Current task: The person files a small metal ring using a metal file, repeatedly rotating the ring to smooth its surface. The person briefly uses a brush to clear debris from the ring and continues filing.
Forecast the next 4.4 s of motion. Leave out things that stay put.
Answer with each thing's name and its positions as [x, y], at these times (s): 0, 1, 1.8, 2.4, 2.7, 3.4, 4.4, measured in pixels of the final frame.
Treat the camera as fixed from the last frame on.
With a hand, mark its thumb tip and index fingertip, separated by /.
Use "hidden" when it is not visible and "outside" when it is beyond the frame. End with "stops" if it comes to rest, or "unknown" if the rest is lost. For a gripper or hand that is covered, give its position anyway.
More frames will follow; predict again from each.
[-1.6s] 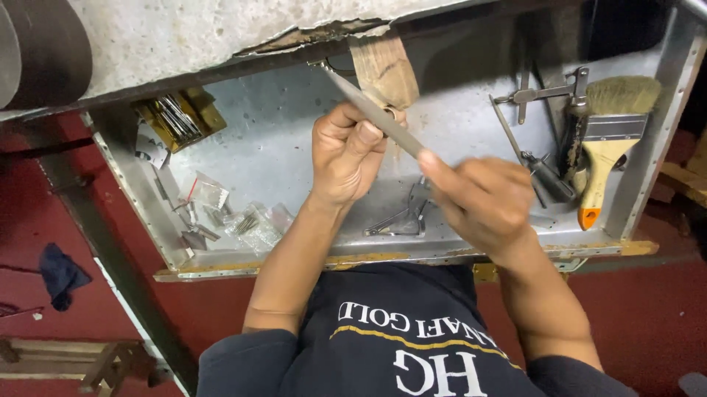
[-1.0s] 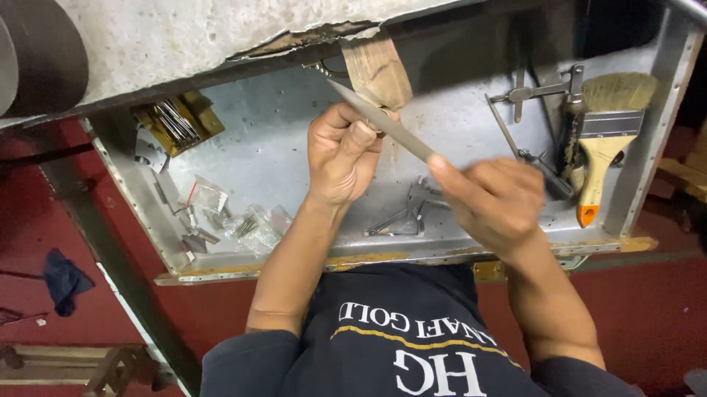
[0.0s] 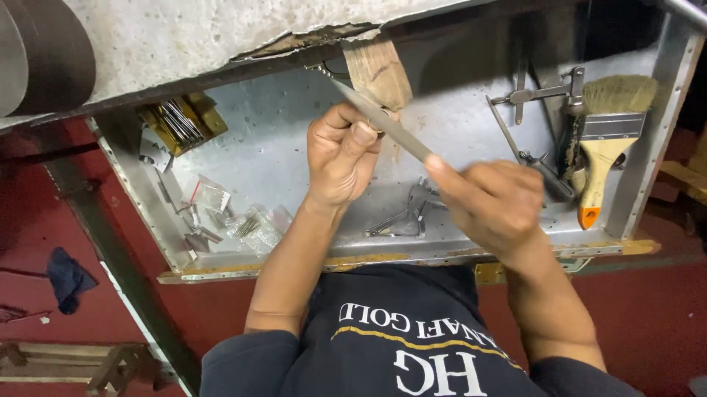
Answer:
small metal ring: [377, 127] [376, 128] [378, 126] [373, 127] [378, 126] [374, 125] [387, 114]
tapered metal file: [390, 130] [398, 131] [413, 141] [377, 118] [422, 148] [404, 136] [411, 149]
left hand: [370, 126]/[372, 128] [365, 125]/[370, 129] [368, 128]/[371, 127] [369, 129]/[371, 127] [368, 129]/[371, 129] [365, 127]/[370, 131] [373, 120]/[381, 117]
right hand: [457, 168]/[424, 158] [469, 169]/[433, 158] [470, 174]/[439, 164] [436, 158]/[413, 145] [476, 178]/[449, 167] [463, 174]/[435, 165] [451, 187]/[429, 178]

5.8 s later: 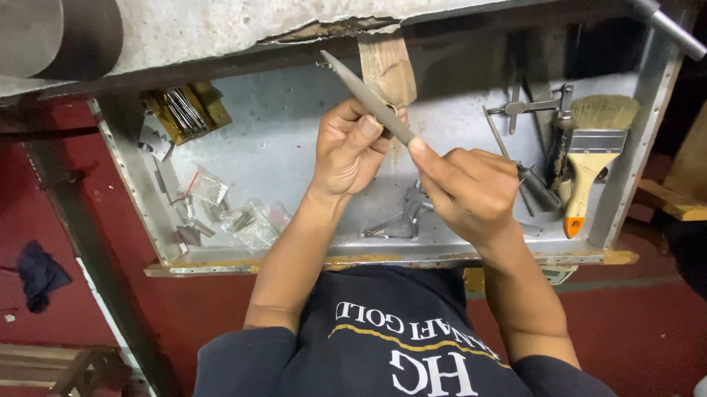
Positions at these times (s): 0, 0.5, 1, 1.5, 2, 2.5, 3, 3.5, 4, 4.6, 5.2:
tapered metal file: [379, 109] [397, 122] [429, 146] [416, 137] [377, 111] [418, 144] [417, 146] [419, 141] [391, 113] [423, 141] [395, 122]
right hand: [430, 148]/[410, 141] [447, 158]/[424, 149] [470, 180]/[454, 174] [454, 169]/[437, 162] [429, 154]/[409, 144] [454, 181]/[441, 173] [457, 184]/[440, 174] [464, 176]/[439, 166] [441, 152]/[417, 142] [473, 177]/[450, 168] [453, 155]/[423, 148]

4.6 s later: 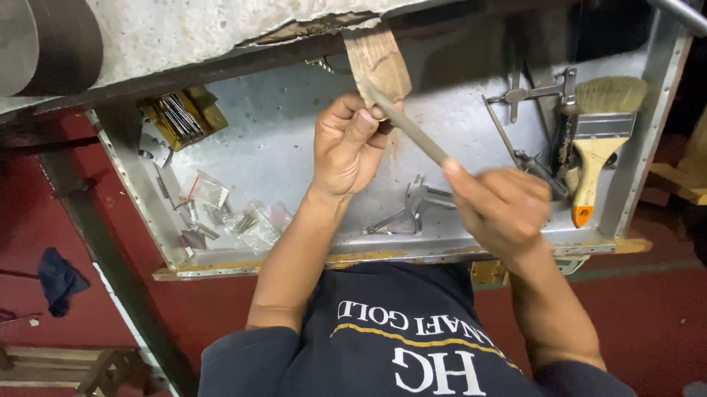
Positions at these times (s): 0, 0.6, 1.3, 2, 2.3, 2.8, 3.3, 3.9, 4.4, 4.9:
small metal ring: [379, 112] [382, 106] [414, 176] [375, 118] [373, 117] [380, 117] [379, 118] [383, 115] [377, 110] [377, 109]
tapered metal file: [416, 135] [386, 117] [417, 125] [401, 138] [407, 143] [412, 140] [375, 108] [417, 151] [372, 118] [380, 121]
left hand: [369, 112]/[377, 112] [367, 113]/[375, 112] [397, 185]/[396, 161] [372, 125]/[378, 120] [363, 118]/[372, 120] [369, 118]/[378, 117] [368, 116]/[378, 115] [368, 119]/[378, 119] [364, 114]/[375, 113] [360, 116]/[373, 114]
right hand: [469, 170]/[445, 162] [447, 148]/[415, 143] [424, 172]/[426, 165] [439, 183]/[425, 168] [445, 188]/[433, 174] [453, 181]/[435, 166] [426, 150]/[404, 138] [461, 186]/[445, 177] [432, 158]/[404, 149] [447, 161]/[412, 152]

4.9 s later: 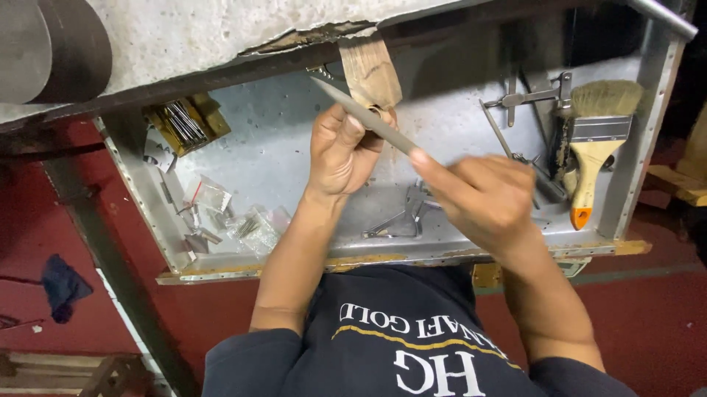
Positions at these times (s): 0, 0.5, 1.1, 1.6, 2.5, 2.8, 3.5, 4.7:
tapered metal file: [377, 125] [356, 171] [337, 136] [393, 156] [374, 128] [405, 148] [413, 145] [421, 152]
right hand: [443, 162]/[409, 153] [460, 191]/[428, 178] [421, 155]/[395, 148] [454, 179]/[439, 173] [428, 157]/[404, 147] [462, 176]/[439, 170] [468, 181]/[450, 173] [473, 179]/[445, 171]

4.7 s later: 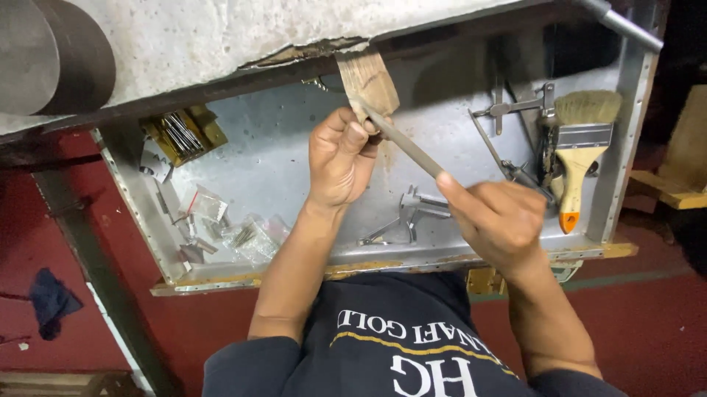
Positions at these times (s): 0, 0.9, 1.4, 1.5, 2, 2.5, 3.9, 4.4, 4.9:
small metal ring: [371, 127] [369, 128] [368, 120] [365, 149] [371, 184] [367, 208] [364, 169] [371, 203] [388, 239]
tapered metal file: [408, 147] [402, 144] [367, 148] [399, 154] [459, 196] [455, 210] stops
wooden paintbrush with orange tip: [580, 156] [580, 156] [580, 156] [580, 156] [580, 156] [575, 159] [495, 166] [569, 181] [564, 174]
left hand: [359, 125]/[368, 129] [359, 126]/[364, 130] [355, 130]/[363, 133] [361, 152]/[363, 151] [375, 193]/[333, 166] [376, 223]/[321, 193] [367, 184]/[374, 170] [377, 216]/[366, 204] [391, 258]/[388, 240]
right hand: [464, 182]/[437, 174] [442, 174]/[421, 167] [424, 169]/[398, 161] [449, 172]/[425, 163] [476, 218]/[478, 206] [548, 216]/[584, 183] [454, 162]/[469, 160] [584, 165]/[574, 165] [430, 225]/[435, 219]

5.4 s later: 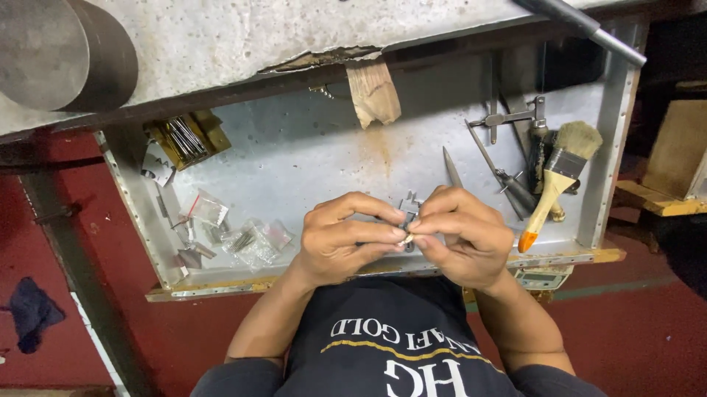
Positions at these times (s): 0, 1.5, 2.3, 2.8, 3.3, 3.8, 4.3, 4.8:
small metal ring: [405, 238] [378, 236] [403, 249] [404, 253] [400, 243] [404, 245] [402, 243] [397, 220]
tapered metal file: [453, 174] [462, 200] [430, 253] [449, 237] [468, 219] [435, 242] [443, 224] [440, 203]
left hand: [403, 244]/[402, 236] [389, 248]/[376, 230] [401, 260]/[393, 246] [401, 250]/[397, 248] [404, 252]/[396, 248] [406, 254]/[389, 238] [397, 242]/[395, 238] [399, 230]/[394, 223]
right hand: [413, 231]/[411, 229] [477, 225]/[477, 215] [414, 247]/[410, 244] [407, 248]/[406, 241] [426, 237]/[422, 224] [408, 253]/[409, 244] [409, 240]/[410, 225] [428, 228]/[418, 215]

